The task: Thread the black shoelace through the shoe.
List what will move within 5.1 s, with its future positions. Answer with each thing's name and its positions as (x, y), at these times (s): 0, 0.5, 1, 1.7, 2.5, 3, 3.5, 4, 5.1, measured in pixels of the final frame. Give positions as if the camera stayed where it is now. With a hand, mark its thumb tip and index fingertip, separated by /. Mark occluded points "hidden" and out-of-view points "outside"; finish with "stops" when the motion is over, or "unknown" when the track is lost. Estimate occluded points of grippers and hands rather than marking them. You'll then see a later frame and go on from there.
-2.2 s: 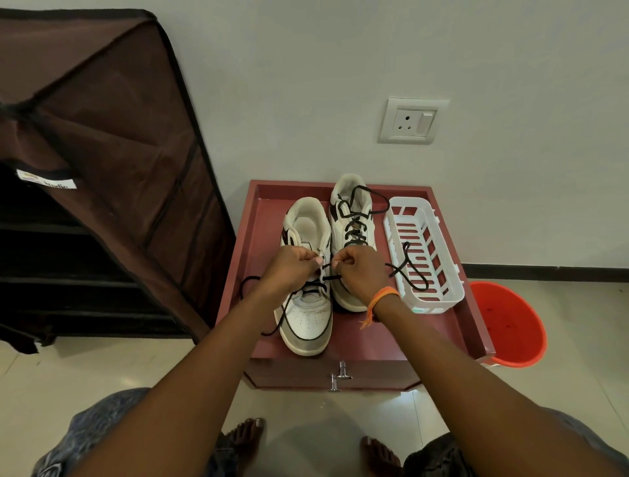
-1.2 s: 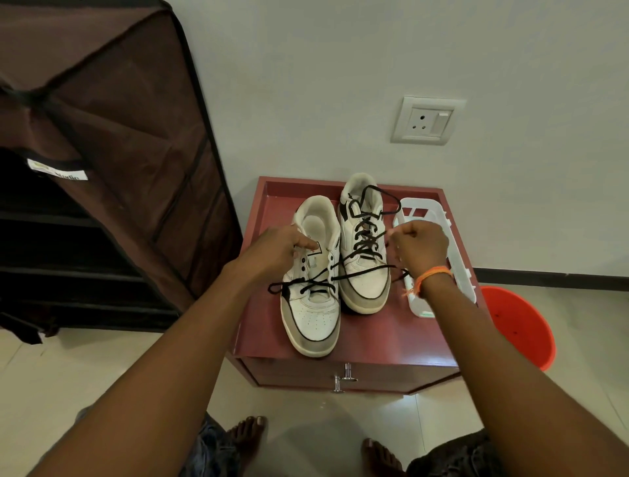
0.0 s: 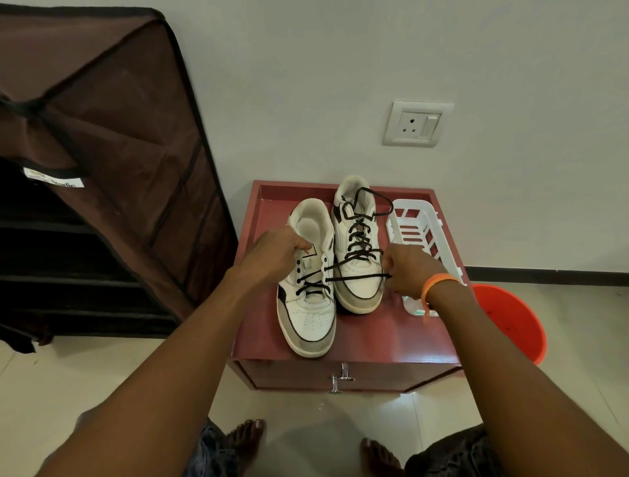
black shoelace: (329, 278) (358, 278) (373, 257) (358, 281) (353, 295) (309, 282) (305, 286) (306, 287) (314, 280)
left hand: (290, 246)/(310, 241) (367, 283)/(380, 275) (352, 331)/(345, 331) (359, 266)/(355, 274) (308, 285)/(310, 286) (312, 261)/(291, 269) (294, 270)/(292, 271) (299, 270)/(295, 269) (244, 218)/(239, 231)
right hand: (390, 279)/(387, 264) (378, 279)/(376, 285) (408, 232)/(401, 229) (368, 238)/(358, 225) (355, 248)/(353, 238) (317, 257)/(317, 260) (315, 269)/(313, 273) (317, 273)/(311, 276) (345, 261)/(314, 258)

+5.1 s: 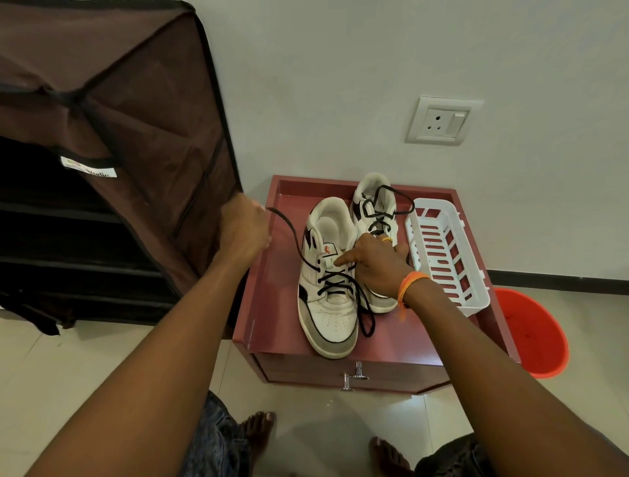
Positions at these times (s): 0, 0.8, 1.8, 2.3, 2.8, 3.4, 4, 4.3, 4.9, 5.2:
black shoelace: (332, 277) (331, 279) (329, 279) (331, 280) (409, 277) (412, 270) (392, 256) (368, 260) (337, 282) (333, 282)
white sneaker: (328, 277) (331, 280) (331, 282) (362, 287) (362, 287) (362, 287) (362, 287) (362, 287) (362, 287) (335, 279)
left hand: (265, 213)/(260, 225) (251, 198)/(259, 202) (268, 194)/(269, 203) (308, 237)/(306, 241) (391, 301)/(375, 306) (400, 258)/(421, 219) (386, 232)/(391, 233) (366, 228)/(367, 235) (303, 238)/(314, 240) (330, 255)/(314, 269)
right hand: (364, 259)/(333, 255) (375, 258)/(346, 251) (372, 256)/(346, 254) (365, 268)/(355, 239) (433, 227)/(430, 217) (413, 244)/(399, 230) (395, 269)/(381, 260) (378, 295)/(374, 293) (377, 234)/(371, 228) (346, 250)/(341, 241)

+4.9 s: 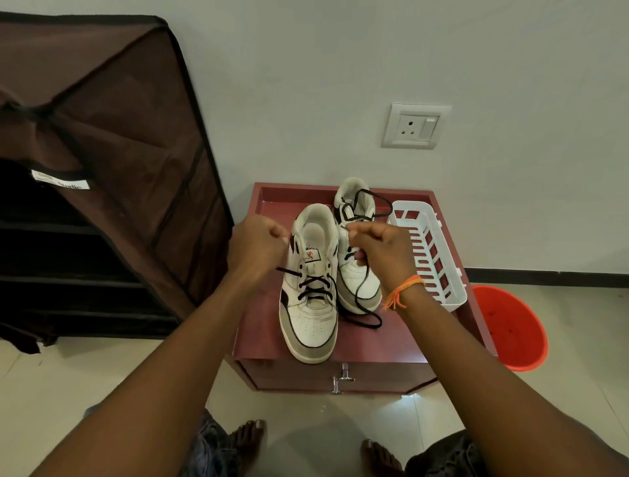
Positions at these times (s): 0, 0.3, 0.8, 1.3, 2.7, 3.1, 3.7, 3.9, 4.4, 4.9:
black shoelace: (316, 285) (314, 285) (306, 286) (307, 288) (314, 282) (313, 279) (316, 281) (315, 280) (314, 280) (305, 253)
left hand: (282, 243)/(292, 244) (310, 259)/(294, 273) (301, 272)/(294, 275) (304, 274)/(295, 275) (300, 256)/(291, 265) (271, 209)/(272, 216) (300, 258)/(290, 269) (278, 238)/(275, 247) (285, 276)/(278, 284) (294, 219)/(308, 206)
right hand: (354, 237)/(348, 231) (325, 253)/(320, 245) (317, 268)/(314, 268) (305, 270)/(305, 267) (330, 292)/(343, 293) (340, 273)/(340, 277) (354, 260)/(321, 239) (358, 258)/(324, 243) (349, 259)/(323, 247) (304, 271)/(314, 283)

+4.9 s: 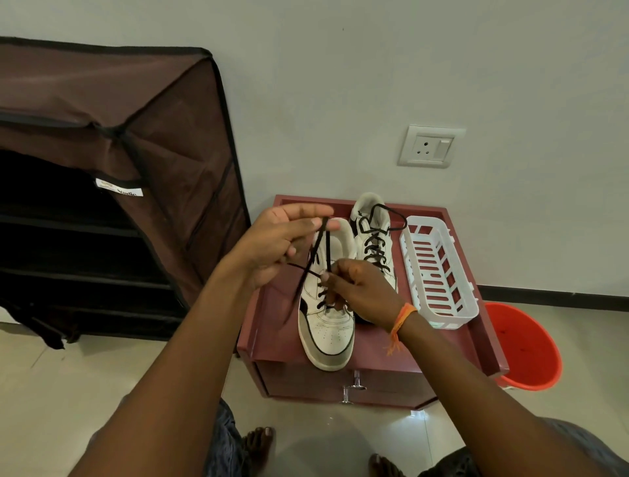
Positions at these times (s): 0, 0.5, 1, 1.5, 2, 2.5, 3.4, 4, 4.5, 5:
black shoelace: (327, 261) (333, 293) (333, 280) (332, 299) (331, 291) (337, 296) (334, 291) (331, 289) stops
left hand: (319, 229)/(332, 217) (348, 252)/(341, 262) (296, 270)/(288, 279) (359, 267)/(359, 260) (332, 261)/(335, 260) (338, 268)/(340, 270) (343, 270)/(347, 269) (323, 254)/(329, 245) (329, 269)/(330, 253) (328, 268)/(331, 254)
right hand: (325, 278)/(334, 289) (347, 263)/(345, 252) (392, 282)/(389, 280) (358, 268)/(362, 261) (361, 257)/(371, 253) (352, 290)/(354, 284) (383, 264)/(382, 276) (358, 272)/(359, 275) (440, 245)/(432, 246) (375, 268)/(374, 278)

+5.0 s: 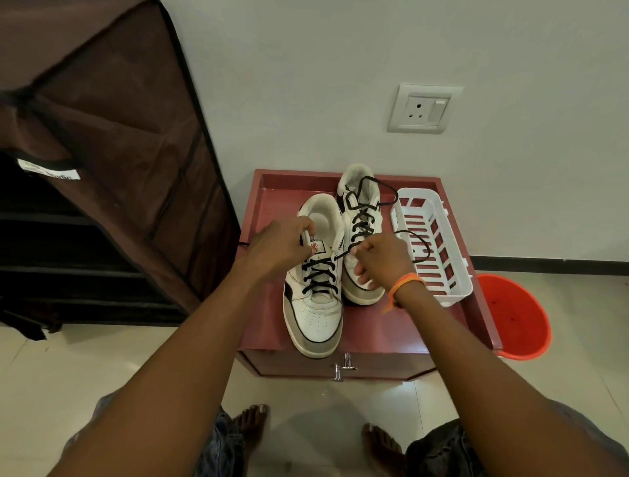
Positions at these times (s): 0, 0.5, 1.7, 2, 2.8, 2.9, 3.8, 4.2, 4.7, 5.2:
black shoelace: (320, 269) (321, 269) (323, 271) (321, 273) (322, 274) (322, 274) (312, 284) (310, 286) (317, 285) (320, 284)
white sneaker: (316, 275) (316, 275) (316, 271) (316, 271) (318, 275) (318, 276) (315, 288) (314, 289) (319, 288) (319, 287)
left hand: (312, 250)/(316, 234) (298, 250)/(301, 240) (369, 301)/(364, 304) (364, 315)/(363, 316) (323, 246)/(306, 259) (314, 247)/(305, 259) (307, 264)/(304, 261) (310, 262)/(304, 257) (298, 263)/(301, 258) (295, 260)/(298, 270)
right hand: (363, 249)/(362, 259) (378, 242)/(377, 251) (420, 199)/(418, 189) (431, 190)/(427, 184) (345, 237)/(342, 235) (343, 239)/(340, 238) (322, 254)/(318, 255) (320, 255)/(318, 254) (317, 253)/(312, 254) (311, 253)/(311, 257)

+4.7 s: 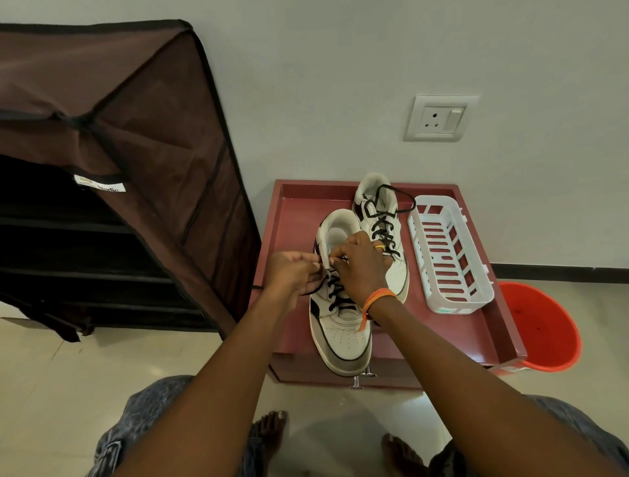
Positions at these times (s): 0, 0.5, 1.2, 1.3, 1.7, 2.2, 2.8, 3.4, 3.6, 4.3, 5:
black shoelace: (336, 290) (339, 290) (335, 281) (336, 280) (336, 280) (333, 277) (332, 279) (328, 285) (319, 281) (328, 276) (332, 282)
left hand: (318, 269)/(321, 264) (315, 265)/(318, 275) (263, 222)/(266, 227) (292, 234)/(289, 250) (319, 258)/(311, 260) (255, 196)/(259, 199) (311, 253)/(312, 259) (317, 248)/(323, 246) (328, 240)/(341, 221) (260, 297)/(251, 284) (354, 233)/(352, 235)
right hand: (336, 259)/(331, 260) (330, 259)/(331, 263) (349, 250)/(350, 257) (349, 249)/(351, 257) (349, 249)/(351, 257) (351, 250)/(349, 257) (341, 271)/(344, 270) (326, 267)/(324, 242) (327, 258)/(315, 250) (377, 256)/(372, 259) (356, 230)/(358, 230)

